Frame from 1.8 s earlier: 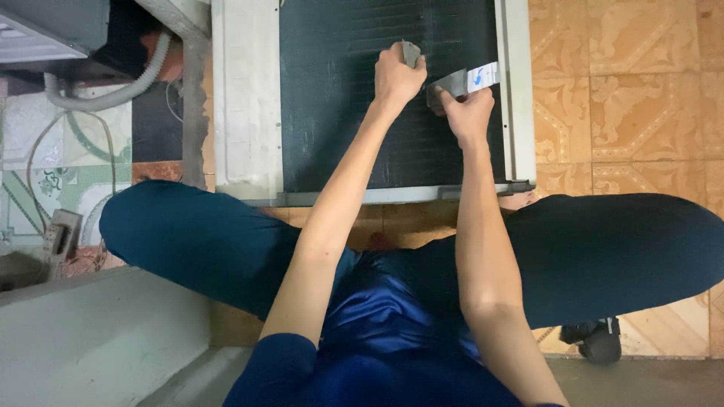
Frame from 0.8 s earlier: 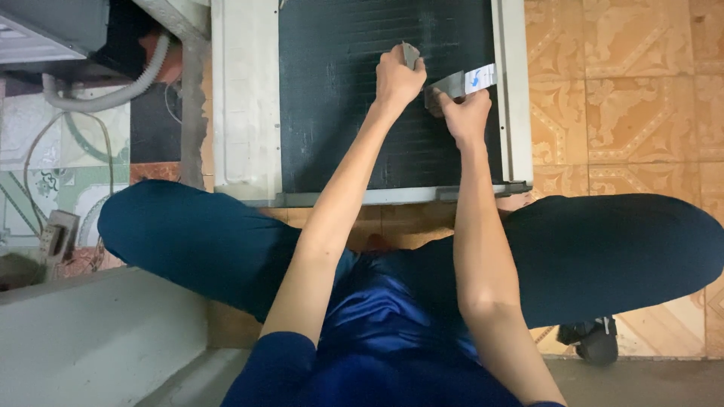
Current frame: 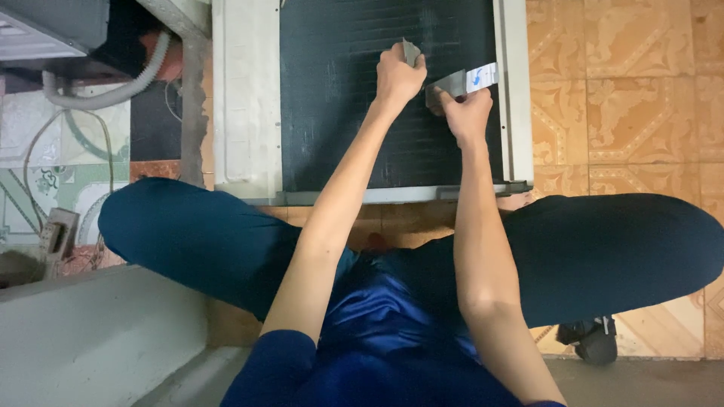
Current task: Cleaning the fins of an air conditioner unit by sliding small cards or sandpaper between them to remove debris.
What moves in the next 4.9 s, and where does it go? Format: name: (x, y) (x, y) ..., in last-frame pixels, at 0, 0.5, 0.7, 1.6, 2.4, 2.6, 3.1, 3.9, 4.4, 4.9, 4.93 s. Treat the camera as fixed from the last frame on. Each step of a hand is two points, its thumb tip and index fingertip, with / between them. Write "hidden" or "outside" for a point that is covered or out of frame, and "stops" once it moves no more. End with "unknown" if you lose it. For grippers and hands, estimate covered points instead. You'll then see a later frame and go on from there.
plain grey card strip: (411, 53) (410, 55) (412, 53) (411, 64) (414, 63) (414, 63) (414, 61) (419, 60) (425, 61) (407, 54) (408, 56)
grey card with white and blue label: (463, 83) (463, 83) (462, 82) (463, 80) (458, 73) (451, 69) (460, 69) (478, 74) (474, 76) (466, 78) (466, 79)
left hand: (419, 57)/(408, 49) (419, 58)/(410, 50) (421, 60)/(411, 53) (419, 68)/(406, 61) (420, 73)/(407, 61) (420, 72)/(408, 62) (423, 68)/(409, 55) (423, 72)/(415, 63) (426, 73)/(421, 67) (419, 59)/(408, 51) (420, 60)/(409, 51)
right hand: (440, 89)/(450, 88) (442, 91)/(454, 89) (441, 92)/(452, 89) (441, 88)/(450, 92) (437, 84)/(446, 89) (434, 83)/(447, 87) (438, 78)/(453, 78) (453, 74)/(455, 81) (450, 75)/(452, 86) stops

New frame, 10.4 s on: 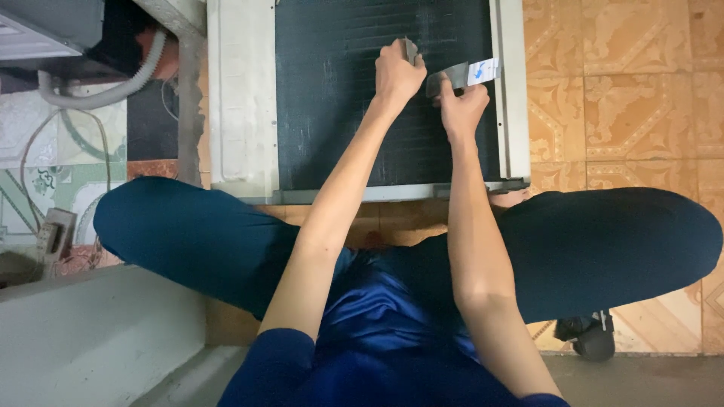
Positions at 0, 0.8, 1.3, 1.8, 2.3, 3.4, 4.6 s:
left hand: (418, 59)/(409, 50) (418, 68)/(413, 63) (419, 69)/(411, 60) (421, 72)/(412, 62) (418, 73)/(411, 65) (417, 62)/(409, 54) (418, 67)/(410, 57)

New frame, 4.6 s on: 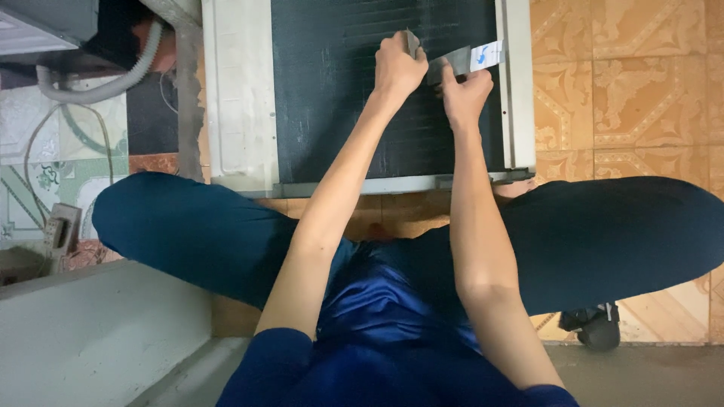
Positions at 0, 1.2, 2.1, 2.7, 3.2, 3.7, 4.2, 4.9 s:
grey card with white and blue label: (467, 60) (458, 56) (452, 53) (464, 52) (468, 59) (461, 62) stops
right hand: (446, 61)/(448, 74) (435, 60)/(444, 70) (432, 58)/(442, 69) (441, 54)/(452, 59) (448, 57)/(449, 70) stops

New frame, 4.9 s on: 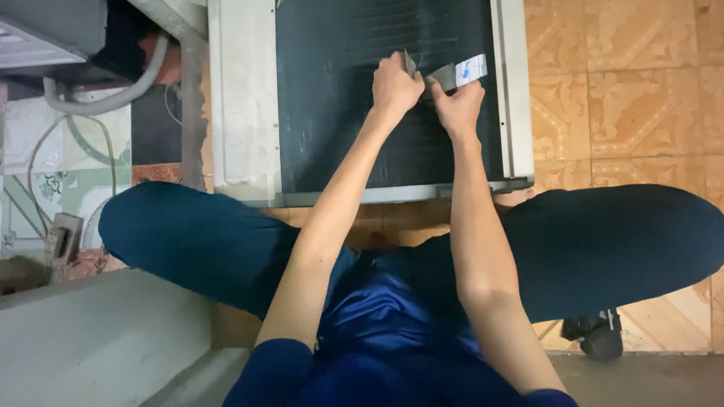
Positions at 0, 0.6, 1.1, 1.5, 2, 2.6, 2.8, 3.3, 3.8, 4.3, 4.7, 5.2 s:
plain grey card strip: (409, 64) (410, 66) (410, 64) (412, 64) (414, 65) (405, 58) (407, 60) (379, 65) (372, 86) (393, 86) (371, 82) (380, 81)
grey card with white and blue label: (455, 75) (452, 78) (452, 75) (451, 74) (452, 74) (468, 75) (458, 75) (464, 76) (420, 89) (406, 86) (393, 94) (391, 111)
left hand: (416, 76)/(406, 63) (416, 78)/(406, 65) (416, 76)/(405, 66) (418, 75)/(407, 61) (419, 76)/(409, 65) (414, 67)/(401, 56) (417, 68)/(404, 53) (401, 55)/(392, 34) (376, 67)/(371, 38) (382, 71)/(380, 38) (343, 72)/(337, 31) (372, 78)/(341, 52)
right hand: (432, 79)/(444, 82) (432, 79)/(442, 81) (433, 79)/(442, 84) (433, 78)/(442, 84) (434, 78)/(441, 83) (450, 70)/(462, 73) (442, 74)/(451, 79) (452, 64)/(455, 70) (446, 63)/(452, 54) (452, 72)/(467, 41) (436, 93)/(435, 42) (424, 104)/(439, 47)

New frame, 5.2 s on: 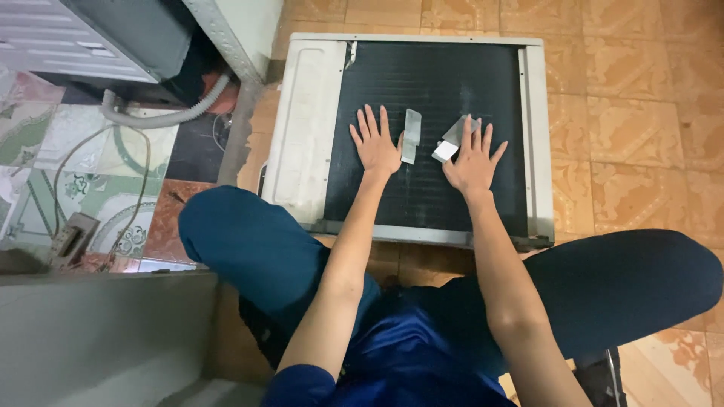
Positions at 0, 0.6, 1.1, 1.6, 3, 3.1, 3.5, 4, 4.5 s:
plain grey card strip: (411, 136) (420, 156) (420, 157) (421, 165) (421, 165) (421, 165) (421, 165) (415, 156) (416, 150)
left hand: (404, 132)/(381, 107) (411, 168)/(390, 130) (410, 171)/(394, 133) (411, 168)/(395, 134) (404, 137)/(388, 110) (403, 138)/(388, 112) (402, 141)/(388, 115) (430, 186)/(404, 130) (431, 175)/(415, 126)
right hand: (449, 159)/(467, 116) (445, 171)/(464, 132) (446, 174)/(460, 133) (449, 161)/(463, 120) (447, 151)/(464, 112) (447, 156)/(465, 117) stops

